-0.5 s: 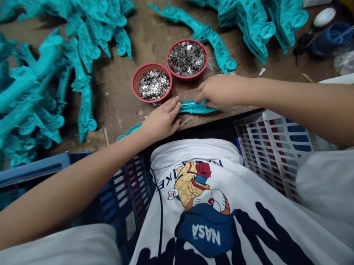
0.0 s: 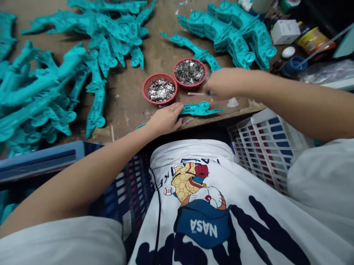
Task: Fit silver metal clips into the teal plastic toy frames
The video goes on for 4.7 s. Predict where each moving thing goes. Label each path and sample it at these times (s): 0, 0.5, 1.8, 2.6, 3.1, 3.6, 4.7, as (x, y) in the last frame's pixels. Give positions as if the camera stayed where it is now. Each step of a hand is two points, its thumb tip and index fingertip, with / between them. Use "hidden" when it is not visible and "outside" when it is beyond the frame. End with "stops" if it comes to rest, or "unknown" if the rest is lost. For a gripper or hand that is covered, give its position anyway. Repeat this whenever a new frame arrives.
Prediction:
teal plastic toy frame: (177, 113) (179, 112) (187, 112) (187, 112) (206, 74) (224, 39) (224, 39)
teal plastic toy frame: (97, 87) (97, 87) (97, 87) (97, 87) (94, 92) (65, 92) (187, 116)
left hand: (180, 119)/(183, 105) (180, 120)/(185, 108) (180, 118)/(187, 107) (183, 121)/(185, 110) (96, 77)/(82, 77) (73, 66)/(69, 66) (170, 120)/(176, 105)
right hand: (211, 96)/(208, 96) (190, 103)/(186, 99) (190, 104)/(185, 102) (197, 118)/(190, 105) unknown

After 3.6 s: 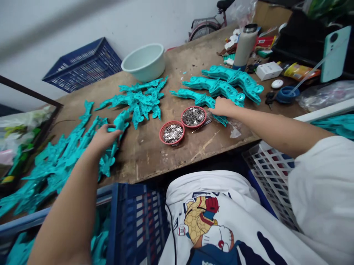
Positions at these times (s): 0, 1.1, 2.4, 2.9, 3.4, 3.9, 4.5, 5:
teal plastic toy frame: (113, 144) (197, 150) (191, 150) stops
left hand: (120, 129)/(119, 129) (182, 157)/(187, 142) (186, 139)/(184, 139) unknown
right hand: (209, 108)/(219, 102) (200, 123)/(201, 126) (204, 138)/(205, 138) (209, 143)/(207, 143) (211, 138)/(208, 142) (210, 139)/(207, 142) (210, 141)/(209, 143) (211, 139)/(208, 139)

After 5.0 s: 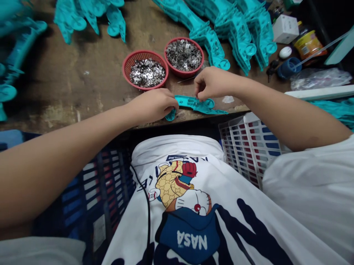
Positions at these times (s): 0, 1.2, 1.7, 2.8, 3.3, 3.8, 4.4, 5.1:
left hand: (171, 107)/(177, 113) (171, 107)/(175, 113) (173, 103)/(179, 101) (181, 113)/(182, 109) (183, 109)/(181, 107) (184, 107)/(178, 104) (186, 102)/(176, 93) (178, 114)/(183, 106)
right hand: (199, 98)/(194, 98) (193, 133)/(192, 135) (190, 133)/(188, 138) (191, 97)/(190, 97) (190, 102)/(193, 101) (192, 101)/(193, 100) (193, 103)/(194, 101) (189, 96)/(187, 100)

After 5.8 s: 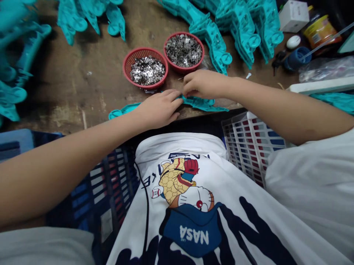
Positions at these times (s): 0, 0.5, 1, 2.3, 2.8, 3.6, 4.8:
teal plastic toy frame: (174, 103) (171, 102) (169, 101) (169, 101) (170, 101) (170, 102) (174, 94)
thin metal tool: hidden (195, 72) (189, 98) (190, 72) (185, 80) (194, 78) hidden
left hand: (178, 113)/(183, 105) (174, 112)/(179, 101) (168, 105)/(172, 88) (172, 106)/(180, 96) (172, 106)/(180, 97) (173, 106)/(184, 99) (172, 86)/(180, 77)
right hand: (186, 96)/(185, 98) (202, 76)/(198, 76) (196, 100)/(191, 99) (185, 84)/(182, 83) (182, 90)/(178, 88) (205, 85)/(204, 84) (198, 97)/(194, 86)

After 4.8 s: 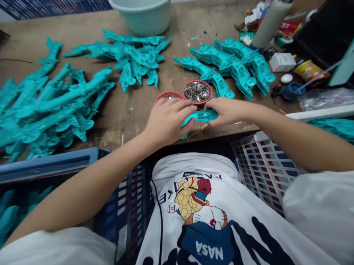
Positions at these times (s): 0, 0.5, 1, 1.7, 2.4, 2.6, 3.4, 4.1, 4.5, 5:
teal plastic toy frame: (189, 121) (211, 69) (208, 75) (208, 72) stops
teal plastic toy frame: (137, 70) (137, 70) (134, 59) (136, 45) (179, 110) (179, 116) (179, 131) stops
left hand: (190, 118)/(194, 111) (146, 90)/(143, 95) (145, 74)/(148, 64) (151, 68)/(158, 78) (156, 123)/(170, 106) unknown
right hand: (208, 123)/(205, 115) (218, 82)/(224, 75) (217, 89)/(225, 83) (201, 81)/(200, 77) (222, 116)/(214, 114) (213, 79)/(215, 79) (217, 86)/(221, 74) (211, 90)/(219, 72) (206, 89)/(214, 75) (213, 93)/(217, 76)

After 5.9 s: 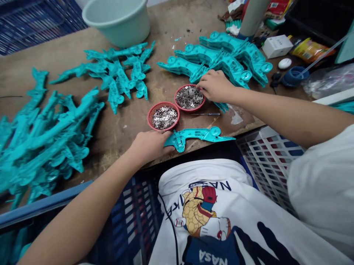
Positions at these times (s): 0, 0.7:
left hand: (170, 145)/(167, 137) (174, 132)/(170, 125)

